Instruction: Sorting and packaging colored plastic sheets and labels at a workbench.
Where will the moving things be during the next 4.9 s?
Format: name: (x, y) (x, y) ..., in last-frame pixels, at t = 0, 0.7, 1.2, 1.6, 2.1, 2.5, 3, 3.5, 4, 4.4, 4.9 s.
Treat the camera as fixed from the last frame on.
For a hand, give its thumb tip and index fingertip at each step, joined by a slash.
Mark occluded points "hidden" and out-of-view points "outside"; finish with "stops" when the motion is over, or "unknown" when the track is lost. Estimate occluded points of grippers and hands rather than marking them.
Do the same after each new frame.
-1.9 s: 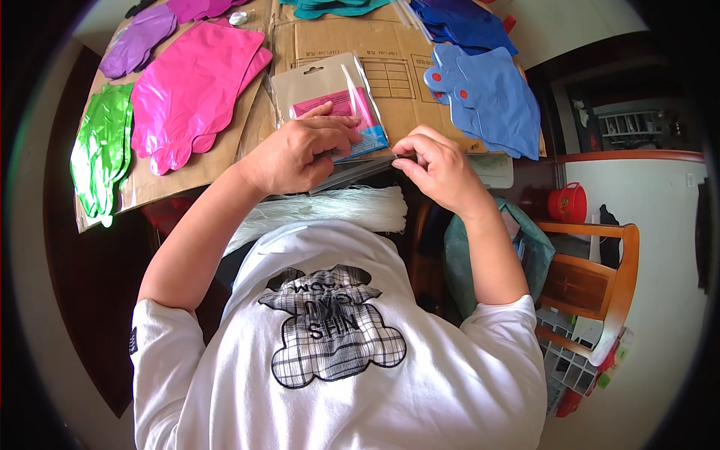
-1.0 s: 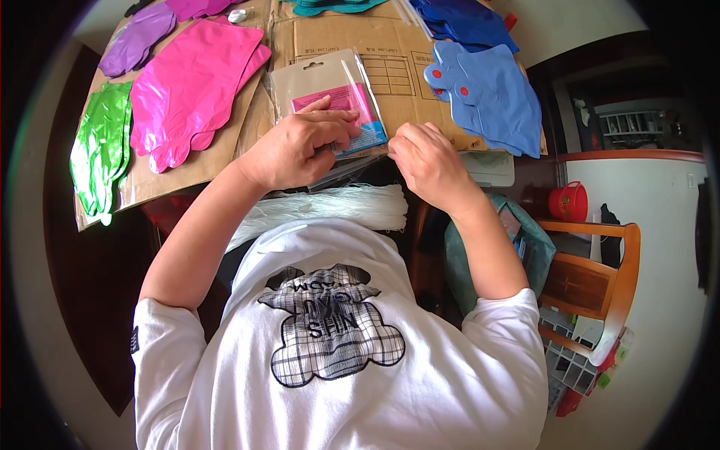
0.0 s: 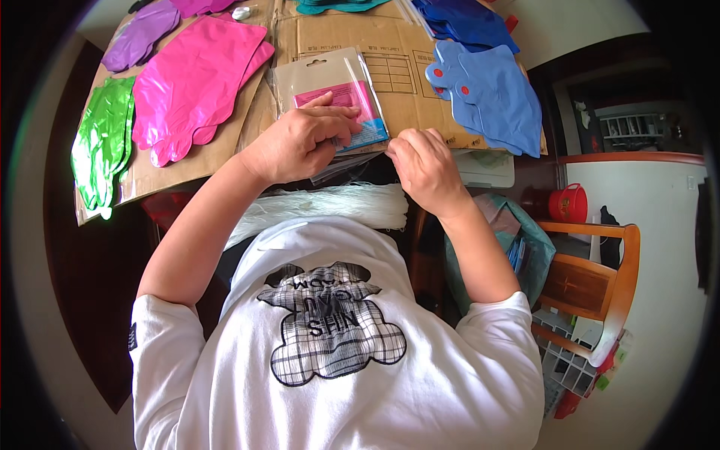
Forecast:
clear packet with pink contents and card: (332, 101) (312, 107) (299, 109) (298, 112) (303, 104) (297, 120) (304, 172) (240, 155) (277, 154) (298, 162) (275, 158)
left hand: (326, 143)/(343, 139) (291, 144)/(308, 144) (255, 173)/(264, 146) (271, 160)/(266, 159) (297, 168)/(320, 123) (280, 177)/(303, 143) (279, 224)/(244, 178) (232, 191)/(234, 181) (273, 200)/(268, 183) (287, 213)/(281, 202) (266, 203)/(263, 190)
right hand: (395, 154)/(396, 151) (390, 165)/(396, 164) (341, 168)/(327, 150) (342, 150)/(354, 150) (335, 145)/(364, 136) (388, 146)/(406, 152) (336, 202)/(339, 203) (345, 152)/(354, 138) (315, 164)/(328, 129) (323, 168)/(322, 124) (336, 165)/(345, 114)

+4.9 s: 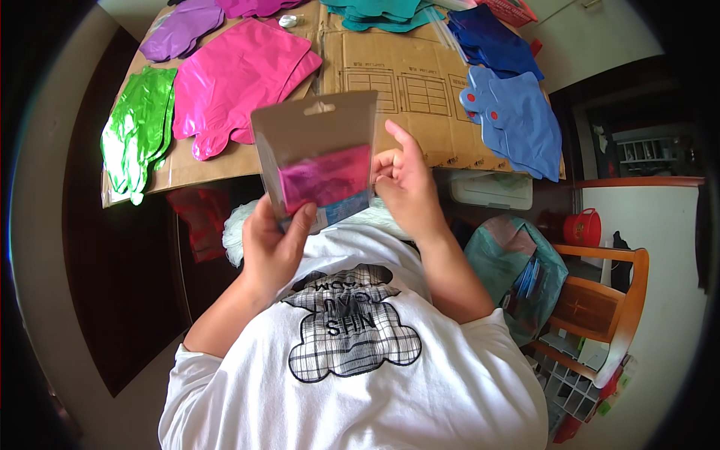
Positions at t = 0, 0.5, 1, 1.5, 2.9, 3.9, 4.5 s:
clear packet with pink contents and card: (319, 164) (325, 161) (323, 162) (337, 190) (386, 151) (512, 270) hidden
left hand: (310, 205)/(307, 193) (309, 194)/(313, 178) (318, 190)/(328, 179) (329, 184)/(336, 167) (349, 182)/(350, 183) (190, 128)/(197, 118) (185, 131)/(190, 122)
right hand: (375, 176)/(386, 129) (370, 179)/(363, 162) (365, 186)/(367, 181) (369, 179)/(364, 178) (414, 188)/(407, 187) (509, 284)/(507, 284) (531, 288)/(530, 294)

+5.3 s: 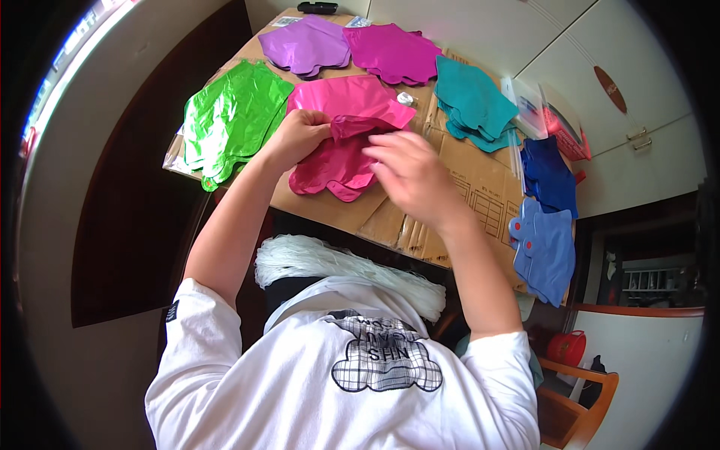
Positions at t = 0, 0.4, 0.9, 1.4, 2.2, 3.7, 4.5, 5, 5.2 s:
pink foil balloon: (351, 110) (244, 17) (442, 197) (416, 185) stops
green foil balloon: (234, 118) (234, 118) (234, 118) (237, 115) (235, 105) (163, 41) (381, 171) (402, 210) (473, 195)
left hand: (332, 131)/(337, 136) (226, 18)/(243, 13) (417, 194)/(418, 183) (246, 125)/(238, 119) (243, 122)/(239, 123) (135, 58)/(130, 58) (340, 184)/(352, 175) (398, 212)/(398, 188) (339, 149)/(333, 127)
right hand: (377, 165)/(372, 150) (371, 159)/(375, 141) (494, 192)/(494, 196) (509, 192)/(531, 180) (284, 147)/(284, 144) (236, 125)/(233, 105) (439, 173)/(437, 149) (419, 213)/(418, 202) (504, 192)/(503, 175)

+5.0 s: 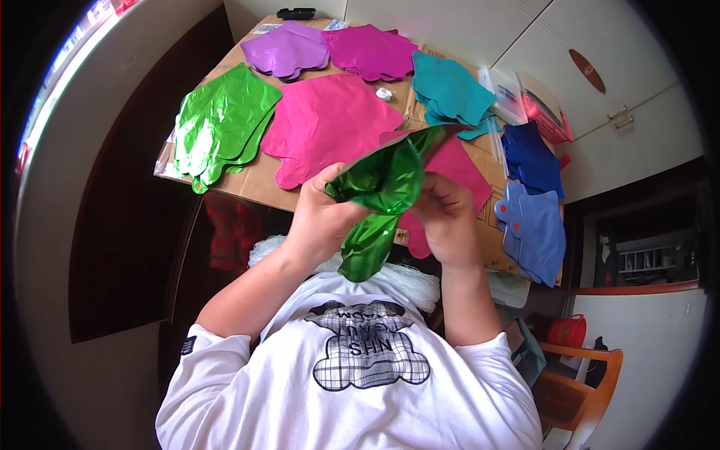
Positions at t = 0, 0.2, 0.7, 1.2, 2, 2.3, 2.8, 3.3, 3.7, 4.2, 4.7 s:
green foil balloon: (385, 189) (456, 174) (515, 177) (495, 169) (490, 169) (458, 178) stops
green foil balloon: hidden (341, 156) (212, 123) (222, 116) stops
light purple foil balloon: (286, 49) (286, 49) (286, 49) (286, 49) (286, 49) (286, 49) (286, 49) (289, 48) (287, 48) outside (415, 135)
left hand: (382, 195)/(381, 173) (323, 139)/(317, 122) (188, 122)/(171, 123) (256, 110)/(247, 97) (401, 175)/(400, 175) (399, 188)/(372, 186) (288, 58)/(281, 56) (313, 65)/(303, 59) (300, 57)/(299, 59) outside (429, 186)/(431, 178)
right hand: (403, 195)/(401, 185) (485, 172)/(482, 156) (570, 185)/(562, 168) (522, 171)/(520, 167) (496, 181)/(489, 174) (473, 191)/(476, 198) (501, 188)/(514, 194) (344, 67)/(344, 53) (341, 62)/(345, 57) (314, 67)/(316, 67) (459, 134)/(460, 137)

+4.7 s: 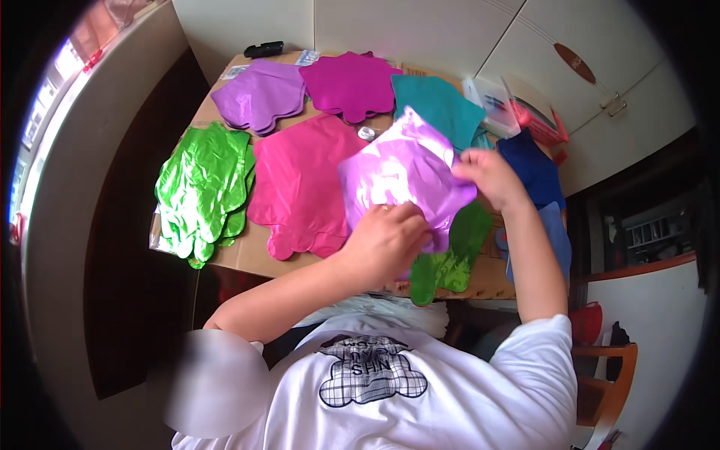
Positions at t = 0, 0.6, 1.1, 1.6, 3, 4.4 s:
light purple foil balloon: (405, 180) (505, 226) stops
magenta foil balloon: (350, 84) (354, 82) (353, 78) (289, 14) (376, 172) (376, 172)
teal foil balloon: (439, 108) (439, 108) (439, 108) (439, 108) (433, 99) (437, 246)
left hand: (424, 240)/(425, 231) (369, 101)/(359, 92) (358, 89)/(357, 88) (278, 33)/(281, 24) (398, 82)/(406, 67) (530, 179)/(526, 172)
right hand: (453, 169)/(454, 172) (467, 172)/(480, 170) (387, 103)/(381, 102) (381, 103)/(378, 99) (460, 145)/(458, 142) (546, 182)/(547, 184)

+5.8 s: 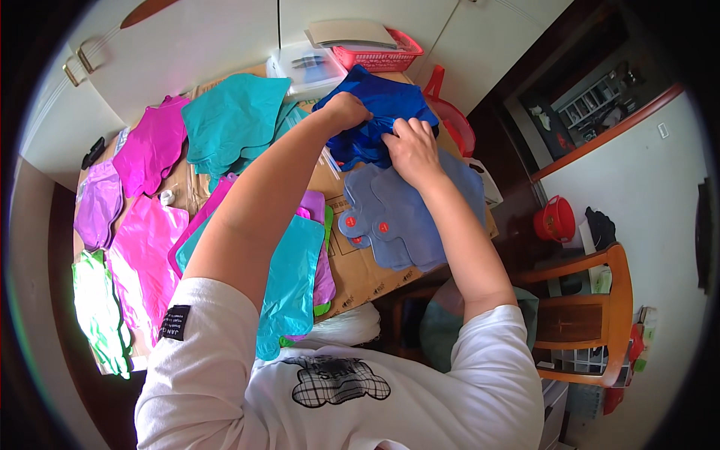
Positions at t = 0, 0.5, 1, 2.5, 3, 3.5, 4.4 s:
magenta foil balloon: (197, 225) (197, 225) (197, 225) (197, 225) (197, 225) (197, 225) (213, 256)
dark blue foil balloon: (377, 112) (340, 102) (255, 95) (296, 296) (296, 296) (296, 296) (338, 301)
light blue foil balloon: (411, 216) (411, 216) (411, 216) (395, 99) (260, 265) (238, 291) (262, 295)
left hand: (373, 116)/(364, 115) (322, 61)/(326, 69) (209, 114)/(215, 112) (357, 48)/(373, 56) (280, 301)/(274, 300) (256, 359)/(253, 353) (278, 349)/(300, 339)
right hand: (390, 141)/(388, 139) (387, 146)/(383, 143) (403, 132)/(399, 128) (433, 245)/(432, 232) (437, 206)/(438, 188) (335, 233)/(342, 212) (355, 285)/(370, 279)

